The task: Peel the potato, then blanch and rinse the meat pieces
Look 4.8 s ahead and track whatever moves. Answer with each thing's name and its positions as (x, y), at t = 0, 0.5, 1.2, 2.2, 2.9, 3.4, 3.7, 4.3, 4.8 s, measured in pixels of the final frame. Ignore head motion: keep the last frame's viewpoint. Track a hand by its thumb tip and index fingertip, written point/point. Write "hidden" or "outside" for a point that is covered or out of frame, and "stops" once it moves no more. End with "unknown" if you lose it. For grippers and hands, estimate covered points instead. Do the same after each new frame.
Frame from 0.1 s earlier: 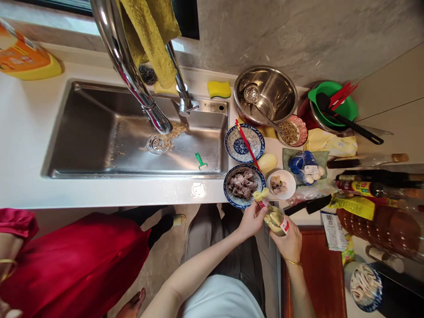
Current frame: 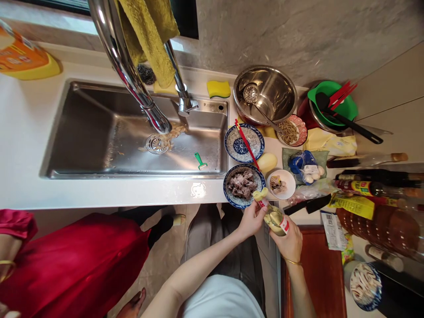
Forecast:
clear bottle of pale liquid with yellow flip cap: (276, 219) (276, 219) (277, 219) (315, 241) (381, 194) (369, 176) (360, 176) stops
dark soy sauce bottle with yellow label and gold cap: (366, 188) (366, 188) (366, 188) (366, 188) (366, 188) (371, 185) (377, 190) (398, 246) (319, 235)
left hand: (268, 207)/(268, 203) (268, 206)/(268, 202) (268, 206)/(268, 202) (390, 277)/(404, 243) outside (420, 184)/(416, 178) (400, 179)/(404, 174) outside (311, 227)/(308, 226)

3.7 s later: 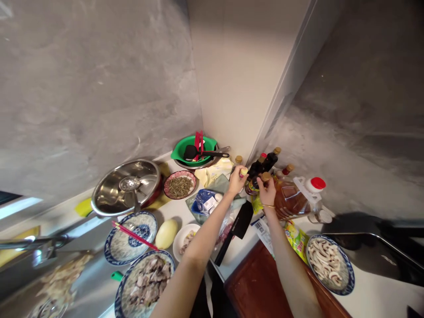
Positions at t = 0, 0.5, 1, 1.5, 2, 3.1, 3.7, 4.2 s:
dark soy sauce bottle with yellow label and gold cap: (256, 185) (258, 241) (216, 287) outside (189, 298) (180, 307) (236, 257) (257, 191)
left hand: (247, 175)/(246, 170) (255, 246)/(246, 220) outside/(166, 312) outside/(174, 314) outside/(189, 291) unknown
right hand: (259, 180)/(262, 177) (240, 234)/(240, 226) (169, 311)/(170, 307) outside (150, 317)/(159, 308) outside/(156, 306) (233, 255)/(224, 269) (259, 180)/(260, 179)

